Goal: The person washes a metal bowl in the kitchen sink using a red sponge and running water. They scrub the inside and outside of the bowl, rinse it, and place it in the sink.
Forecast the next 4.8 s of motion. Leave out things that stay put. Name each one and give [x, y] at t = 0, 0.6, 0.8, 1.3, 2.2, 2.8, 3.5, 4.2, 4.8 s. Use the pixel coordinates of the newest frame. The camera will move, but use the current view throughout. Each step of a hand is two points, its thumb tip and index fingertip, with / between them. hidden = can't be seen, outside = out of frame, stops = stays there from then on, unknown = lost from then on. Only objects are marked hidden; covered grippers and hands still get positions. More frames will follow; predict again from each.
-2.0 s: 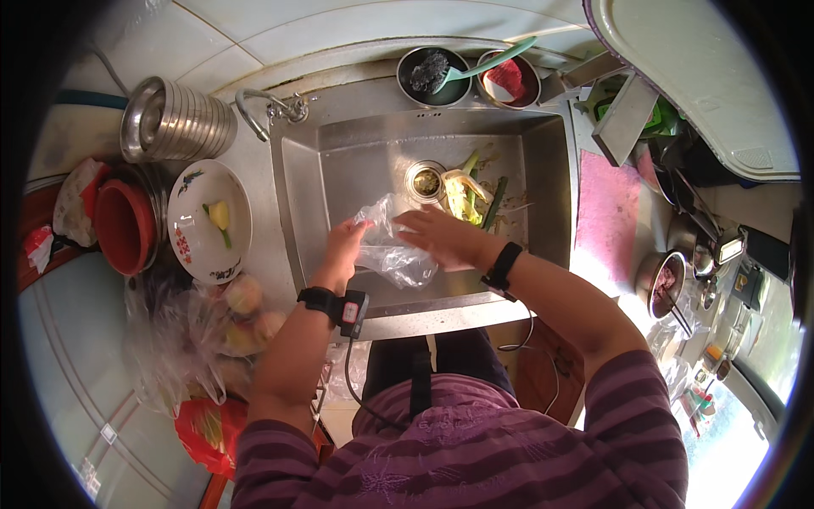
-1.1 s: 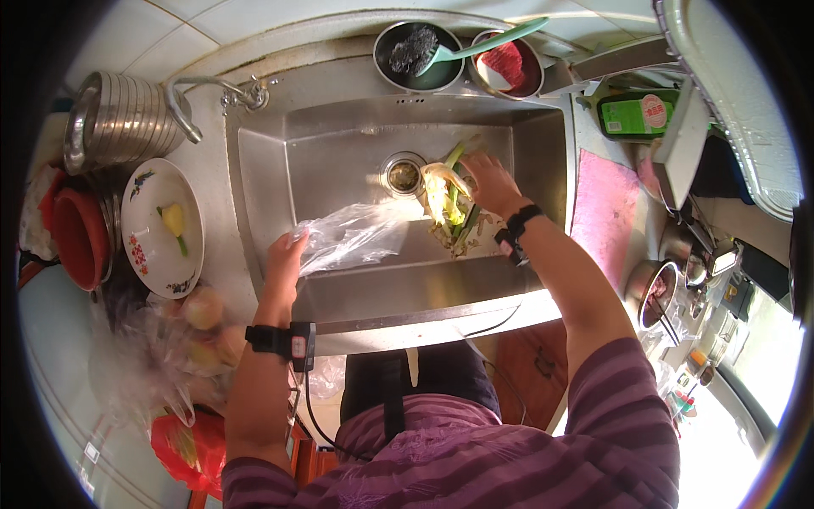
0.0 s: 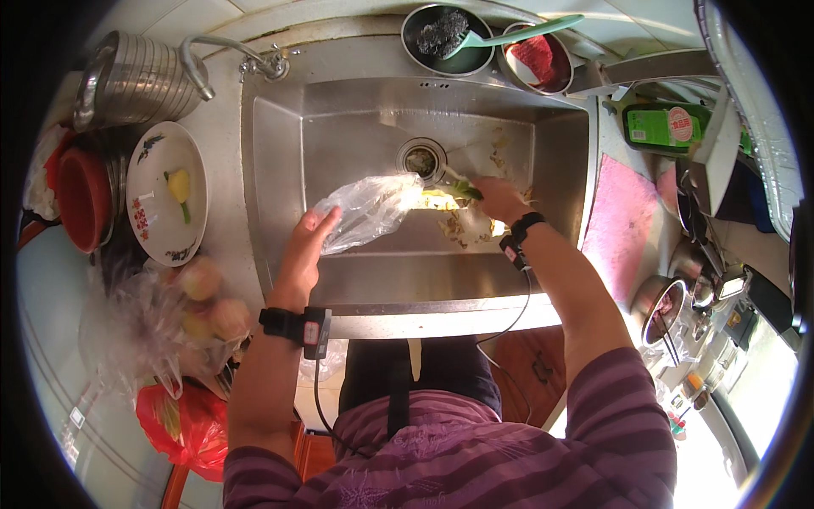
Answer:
clear plastic bag: [366, 210] [352, 193] [334, 201] [327, 199] [324, 190] [318, 184] [326, 179] stops
bunch of green onion scraps: [452, 195] [385, 224] [382, 213] [365, 214] [355, 230] [356, 166] [336, 168] stops
small vegetable peel bits: [464, 227] [464, 227] [464, 227] [464, 227] [464, 227] [464, 227] [464, 227] [464, 227] [470, 210]
left hand: [333, 213]/[333, 214] [326, 214]/[332, 193] [328, 230]/[336, 208] [312, 234]/[319, 226] [300, 225]/[311, 225] [299, 223]/[292, 201] [283, 220]/[289, 206] [279, 222]/[288, 209] [277, 226]/[287, 212]
right hand: [478, 198]/[474, 187] [398, 237]/[389, 225] [379, 221]/[384, 216] [351, 199]/[348, 206] [341, 222]/[344, 230] [349, 156]/[358, 155] [529, 196]/[530, 181] [500, 151]/[498, 135] [502, 231]/[500, 222]

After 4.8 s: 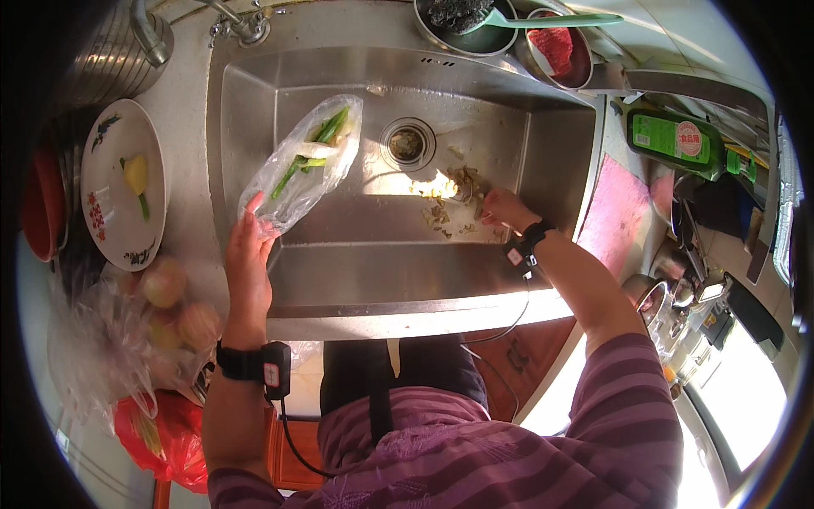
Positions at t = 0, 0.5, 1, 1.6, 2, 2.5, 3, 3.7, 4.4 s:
small vegetable peel bits: [459, 200] [447, 196] [435, 187] [421, 175] [412, 144] stops
right hand: [485, 220]/[482, 211] [460, 182]/[458, 181] [461, 194]/[457, 213] [433, 184]/[428, 195] [468, 157]/[481, 156] [493, 132]/[499, 121] [386, 190]/[372, 187] [483, 168]/[487, 159] [415, 164]/[400, 151]

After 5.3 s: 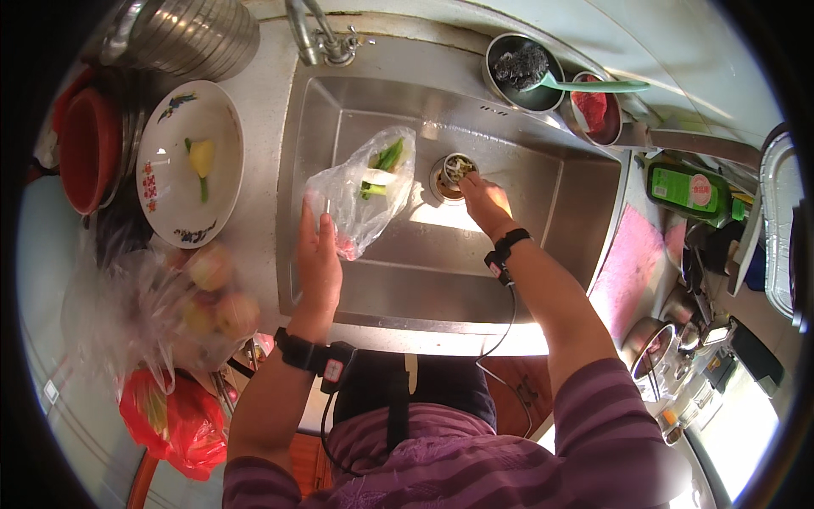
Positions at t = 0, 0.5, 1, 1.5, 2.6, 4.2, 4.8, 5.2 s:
clear plastic bag: [360, 191] [361, 194] [359, 204] [365, 210] [365, 222] [403, 224] [523, 242] [551, 266]
bunch of green onion scraps: [380, 171] [373, 183] [372, 184] [379, 190] [376, 205] [411, 214] [520, 251] [561, 258]
metal sink strainer: [455, 173] [379, 223] [375, 218] [373, 249] [374, 263] hidden hidden hidden
left hand: [326, 213]/[318, 192] [321, 228]/[324, 221] [331, 244]/[338, 236] [343, 255]/[343, 256] [343, 272]/[339, 270] [399, 247]/[384, 213] [524, 232]/[516, 210] [614, 341]/[611, 332]
right hand: [467, 192]/[464, 190] [390, 224]/[389, 223] [389, 199]/[389, 211] [381, 236]/[386, 245] [383, 244]/[387, 254] [448, 209]/[439, 191] [516, 259]/[533, 220] [477, 248]/[548, 178]

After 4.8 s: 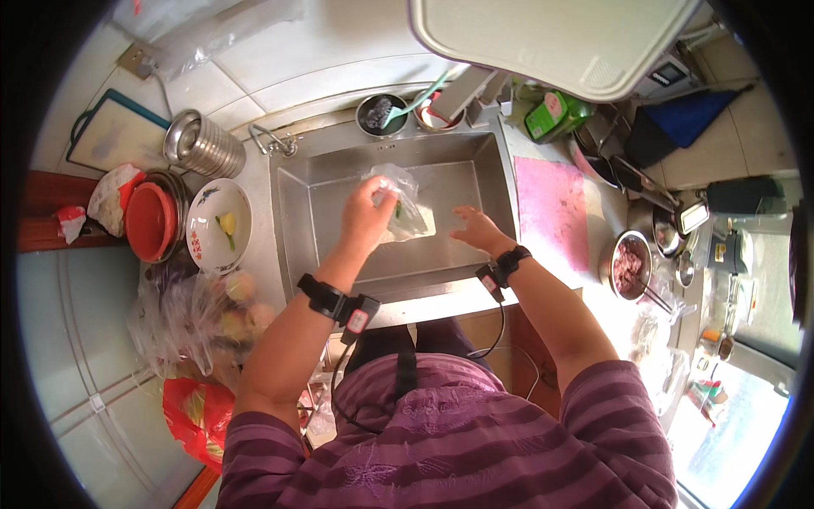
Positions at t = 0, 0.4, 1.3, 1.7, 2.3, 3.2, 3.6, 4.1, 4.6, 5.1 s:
clear plastic bag: [399, 204] [407, 203] [379, 203] [388, 199] [386, 245] [380, 208] [392, 208] [371, 214] [302, 375] [336, 477]
bunch of green onion scraps: [401, 210] [411, 196] [400, 213] [411, 192] [392, 254] [380, 210] [392, 211] [371, 214] [304, 375] [336, 477]
left hand: [392, 196]/[387, 188] [405, 197]/[405, 195] [303, 194]/[306, 194] [322, 239]/[321, 243] [356, 201]/[359, 201] [373, 219]/[376, 214] [392, 213]/[389, 207] [372, 229]/[359, 222] [300, 387]/[290, 374] [335, 478]/[338, 477]
right hand: [448, 239]/[452, 209] [394, 230]/[410, 166] [408, 210]/[408, 206] [424, 200]/[421, 182] [408, 243]/[398, 237] [416, 201]/[400, 208] [413, 210]/[401, 209] [467, 218]/[471, 215] [478, 202]/[476, 198] [438, 178]/[438, 176]

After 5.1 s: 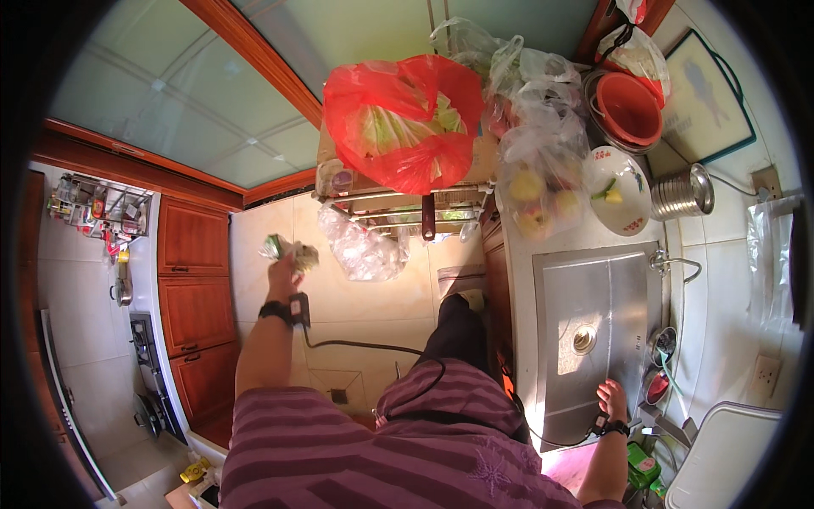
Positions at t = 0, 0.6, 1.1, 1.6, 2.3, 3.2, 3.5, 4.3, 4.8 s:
left hand: [289, 253]/[289, 255] [322, 122]/[329, 121] [615, 259]/[612, 267] [616, 277]/[616, 289] [613, 268]/[615, 284] [615, 303]/[618, 305] [621, 288]/[616, 303] [620, 284]/[613, 297] [614, 290]/[613, 305]
right hand: [608, 383]/[606, 380] [601, 368]/[599, 370] [645, 297]/[645, 296] [650, 277]/[656, 273] [616, 274]/[609, 275] [654, 274]/[656, 276] [644, 284]/[641, 289] [613, 291]/[612, 281] [611, 287]/[602, 291]

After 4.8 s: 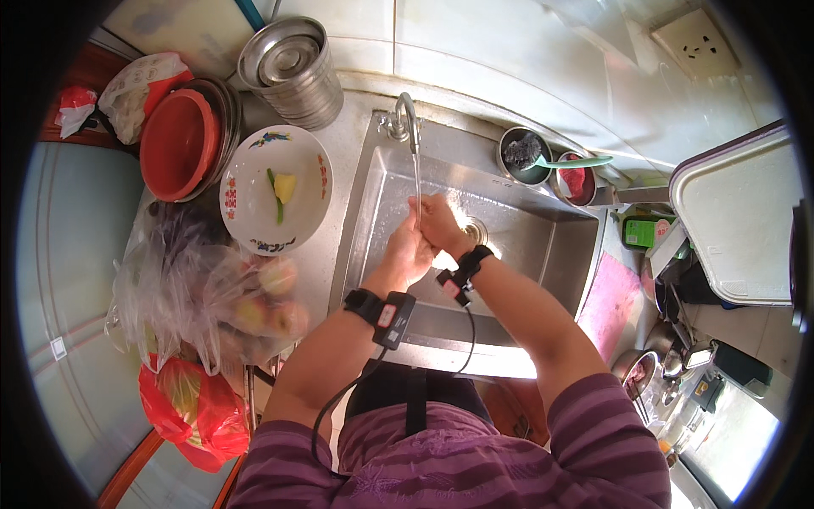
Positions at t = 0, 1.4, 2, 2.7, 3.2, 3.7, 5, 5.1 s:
left hand: [412, 209]/[434, 210] [414, 203]/[425, 211] [426, 219]/[425, 216] [412, 242]/[399, 232] [406, 266]/[401, 245] [434, 262]/[427, 228] [465, 262]/[440, 219] [458, 254]/[443, 223]
right hand: [410, 202]/[411, 214] [414, 229]/[406, 220] [448, 199]/[451, 189] [412, 123]/[431, 133] [484, 279]/[479, 262] [498, 305]/[503, 267] [526, 285]/[530, 272] [533, 281]/[534, 269]

